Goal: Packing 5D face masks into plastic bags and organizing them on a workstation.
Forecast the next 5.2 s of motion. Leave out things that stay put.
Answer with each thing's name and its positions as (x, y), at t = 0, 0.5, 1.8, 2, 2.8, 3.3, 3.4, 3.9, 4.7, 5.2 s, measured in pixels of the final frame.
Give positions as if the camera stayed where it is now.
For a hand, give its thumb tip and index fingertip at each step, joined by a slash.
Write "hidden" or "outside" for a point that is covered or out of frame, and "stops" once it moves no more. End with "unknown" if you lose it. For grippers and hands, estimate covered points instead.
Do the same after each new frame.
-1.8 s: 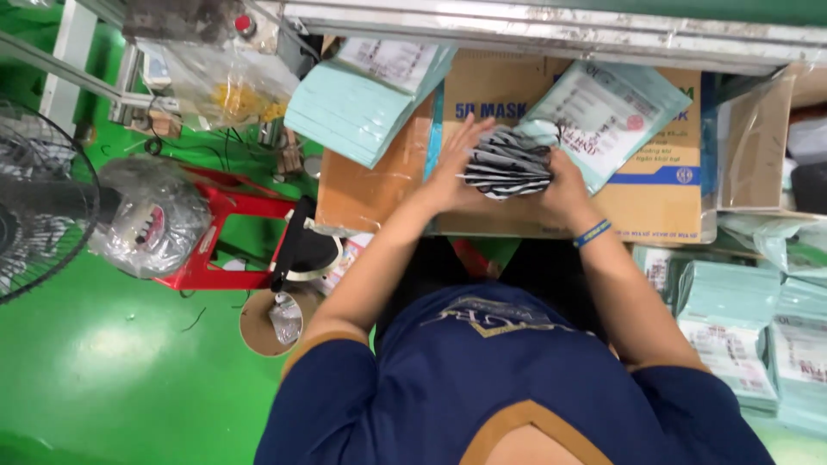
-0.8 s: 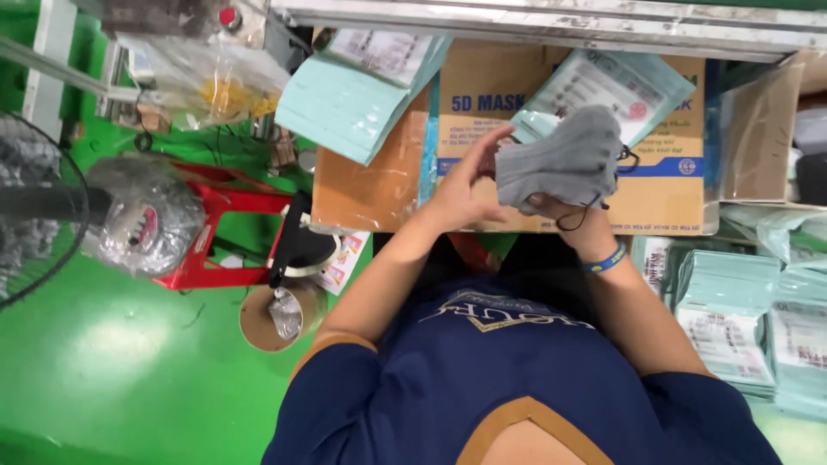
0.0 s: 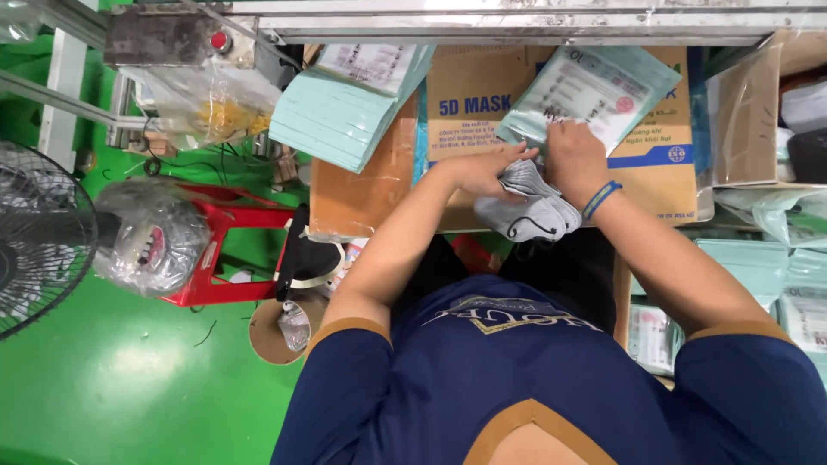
stack of grey face masks: (530, 204) (521, 180) (552, 257) (553, 258) (572, 261) (575, 270) (596, 269) (656, 133) hidden hidden
teal printed plastic mask bag: (592, 98) (579, 111) (536, 252) (546, 242) (566, 246) (597, 264) (619, 265) (696, 96) hidden hidden
left hand: (517, 209)/(538, 149) (505, 189)/(521, 164) (541, 262)/(548, 245) (524, 224)/(518, 199) (527, 238)/(519, 221) (534, 237)/(530, 227) (529, 248)/(523, 235) (447, 195)/(445, 179) outside outside
right hand: (553, 152)/(554, 142) (575, 147)/(557, 139) (534, 253)/(544, 194) (553, 224)/(551, 217) (605, 219)/(605, 217) (587, 232)/(581, 224) (601, 231)/(597, 224) (683, 135)/(680, 91) (592, 181)/(580, 171) (571, 164)/(562, 156)

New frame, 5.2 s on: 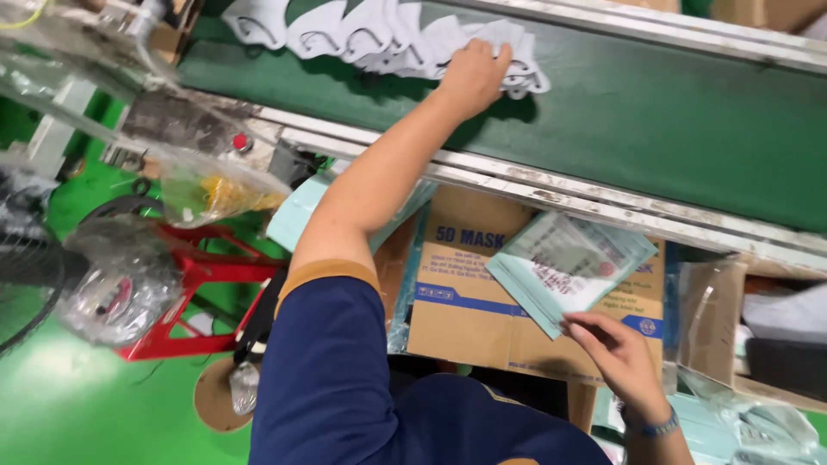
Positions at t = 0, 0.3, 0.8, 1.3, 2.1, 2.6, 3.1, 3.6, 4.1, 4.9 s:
stack of grey face masks: (498, 58) (503, 69) (517, 353) (465, 457) (465, 374) (452, 384) (500, 396) (482, 407) (502, 404) (510, 390)
teal printed plastic mask bag: (569, 266) (569, 266) (569, 266) (569, 266) (569, 266) (569, 266) (569, 266) (567, 270) (571, 290) (544, 324)
left hand: (499, 89)/(503, 46) (480, 68)/(487, 55) (515, 296)/(508, 259) (467, 360)/(472, 309) (465, 337)/(471, 295) (461, 342)/(465, 302) (473, 392)/(479, 313) (476, 366)/(501, 311) (506, 366)/(522, 323) (490, 337)/(506, 323)
right hand: (576, 331)/(567, 318) (549, 305)/(545, 289) (486, 316)/(532, 274) (487, 371)/(515, 311) (482, 356)/(490, 325) (482, 358)/(483, 318) (486, 363)/(488, 326) (532, 308)/(537, 305) (548, 285)/(537, 276) (500, 368)/(499, 338)

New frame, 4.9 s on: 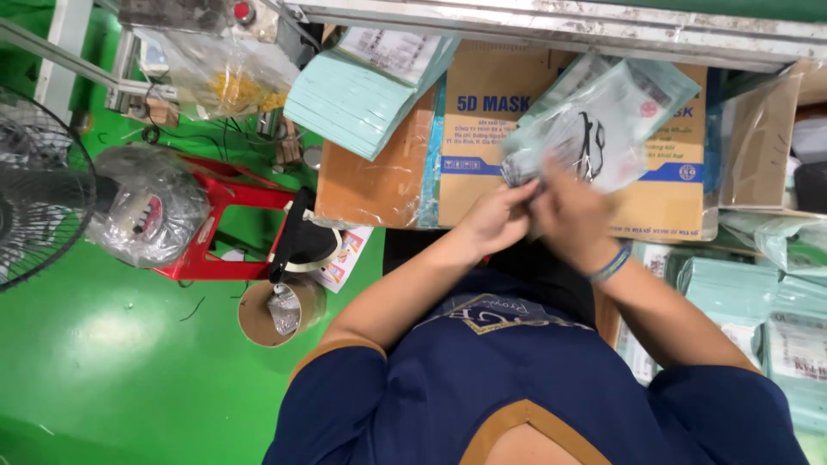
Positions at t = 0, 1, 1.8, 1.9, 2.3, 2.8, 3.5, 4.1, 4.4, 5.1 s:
stack of grey face masks: (575, 152) (577, 260) (595, 253) (601, 249) (606, 247) (601, 269) hidden hidden hidden hidden
teal printed plastic mask bag: (597, 132) (584, 245) (607, 242) (614, 235) (622, 240) (632, 261) hidden hidden hidden hidden
stack of grey face masks: hidden hidden hidden hidden hidden outside outside outside (594, 43) (516, 164)
left hand: (531, 181)/(546, 170) (562, 224)/(558, 211) (578, 223)/(575, 207) (586, 224)/(583, 209) (594, 224)/(592, 210) (569, 236)/(560, 223) outside outside (595, 99)/(580, 63) (505, 166)/(505, 126)
right hand: (545, 196)/(547, 158) (593, 223)/(591, 214) (631, 225)/(629, 213) (624, 226)/(622, 214) (636, 229)/(632, 213) (653, 241)/(642, 217) (808, 148)/(793, 130) (550, 63)/outside (572, 107)/(579, 85) (588, 175)/(585, 163)

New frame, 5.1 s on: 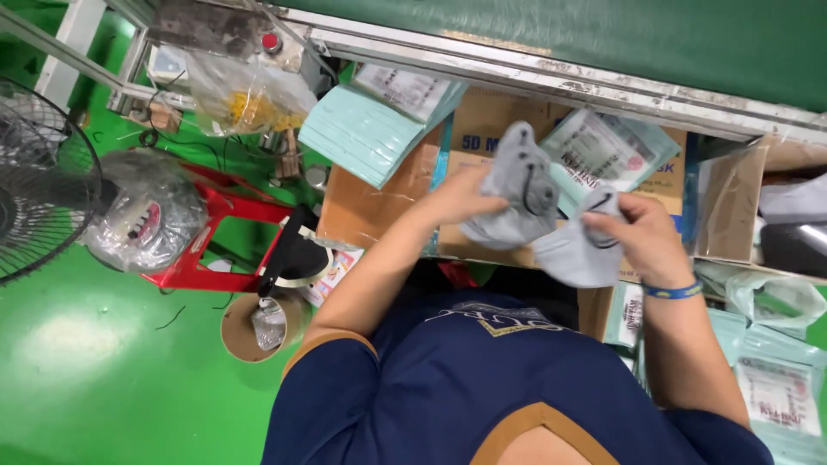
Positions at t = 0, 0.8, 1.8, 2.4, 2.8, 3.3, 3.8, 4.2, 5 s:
stack of grey face masks: (530, 200) (517, 209) (558, 218) (567, 214) (554, 171) (630, 162) (618, 272) (635, 286) (634, 273)
teal printed plastic mask bag: (605, 155) (605, 155) (625, 139) (626, 144) (672, 175) (617, 155) (612, 263) (627, 272) (627, 263)
left hand: (509, 200)/(509, 163) (499, 237)/(507, 181) (522, 224)/(546, 176) (540, 216)/(559, 195) (542, 172)/(548, 159) (539, 193)/(553, 190) (553, 250)/(550, 235) (570, 254)/(568, 236) (546, 256)/(545, 244)
right hand: (586, 213)/(583, 202) (523, 222)/(524, 192) (572, 193)/(578, 192) (594, 158)/(577, 152) (565, 184)/(573, 153) (549, 215)/(557, 175) (575, 255)/(577, 242) (590, 249)/(587, 245) (610, 259)/(607, 256)

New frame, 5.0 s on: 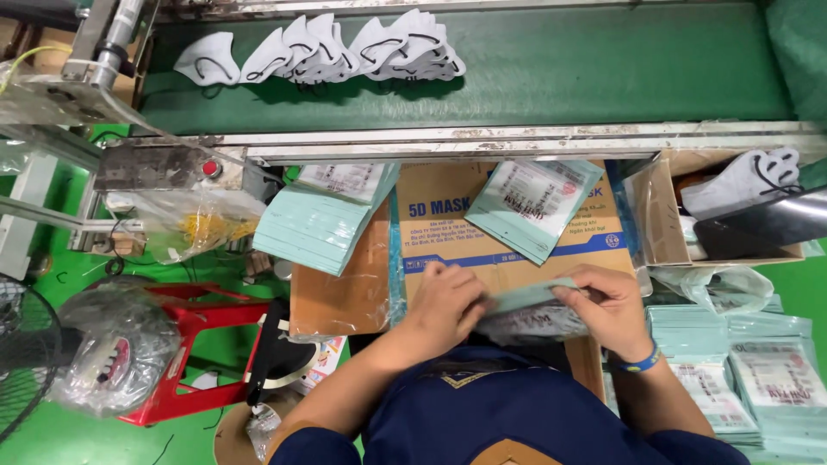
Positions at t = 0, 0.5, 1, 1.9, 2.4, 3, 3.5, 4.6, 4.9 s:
stack of grey face masks: (536, 322) (543, 293) hidden hidden hidden hidden hidden hidden hidden
teal printed plastic mask bag: (535, 311) (539, 279) hidden hidden hidden hidden hidden hidden hidden
stack of grey face masks: (411, 49) (411, 49) (411, 49) (482, 208) (472, 239) (471, 270) (484, 274) (499, 279) (486, 239)
teal printed plastic mask bag: (532, 204) (532, 204) (532, 204) (532, 204) (532, 204) (532, 204) (532, 204) (531, 186) (521, 200)
left hand: (491, 308)/(486, 298) (489, 273)/(484, 259) (415, 105)/(401, 35) (468, 213)/(439, 147) (462, 268)/(452, 202) (464, 287)/(461, 237) (465, 279)/(463, 250) (490, 282)/(502, 231) (470, 254)/(478, 231)
right hand: (552, 297)/(549, 294) (567, 259)/(556, 251) (718, 196)/(708, 188) (495, 233)/(494, 216) (491, 263)/(488, 222) (481, 279)/(477, 233) (487, 287)/(477, 258) (509, 212)/(504, 196) (525, 217)/(507, 211)

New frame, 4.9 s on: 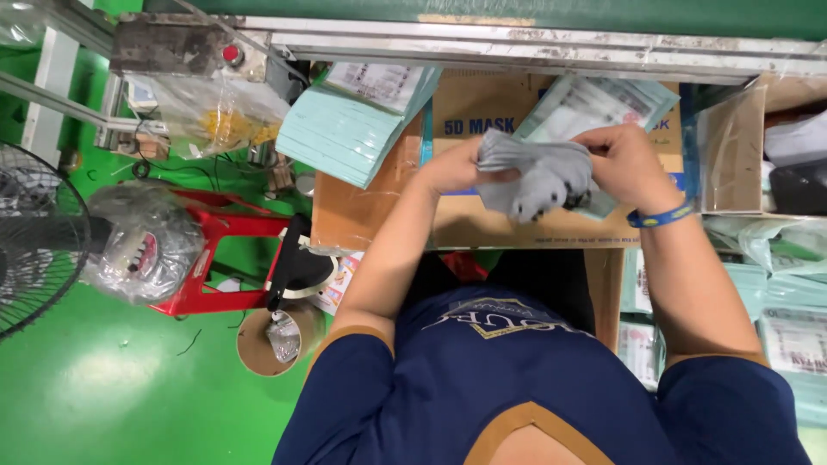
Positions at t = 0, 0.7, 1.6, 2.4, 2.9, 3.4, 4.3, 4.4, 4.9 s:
stack of grey face masks: (532, 176) (525, 175) (567, 186) (560, 253) (549, 249) hidden hidden hidden hidden
teal printed plastic mask bag: (589, 129) (558, 141) (544, 190) (564, 232) (601, 223) hidden hidden hidden hidden
stack of grey face masks: hidden hidden hidden hidden outside outside (536, 118) (533, 128) (493, 186)
left hand: (517, 189)/(529, 164) (500, 172)/(513, 155) (537, 211)/(552, 195) (548, 232)/(546, 203) (537, 205)/(536, 185) (487, 1)/outside (517, 140)/(505, 67) (517, 175)/(514, 114) (489, 217)/(486, 156)
right hand: (585, 152)/(565, 144) (557, 169)/(553, 144) (521, 250)/(516, 217) (579, 231)/(576, 220) (611, 211)/(600, 195) outside (540, 153)/(550, 125) (525, 171)/(545, 124) (496, 211)/(502, 173)

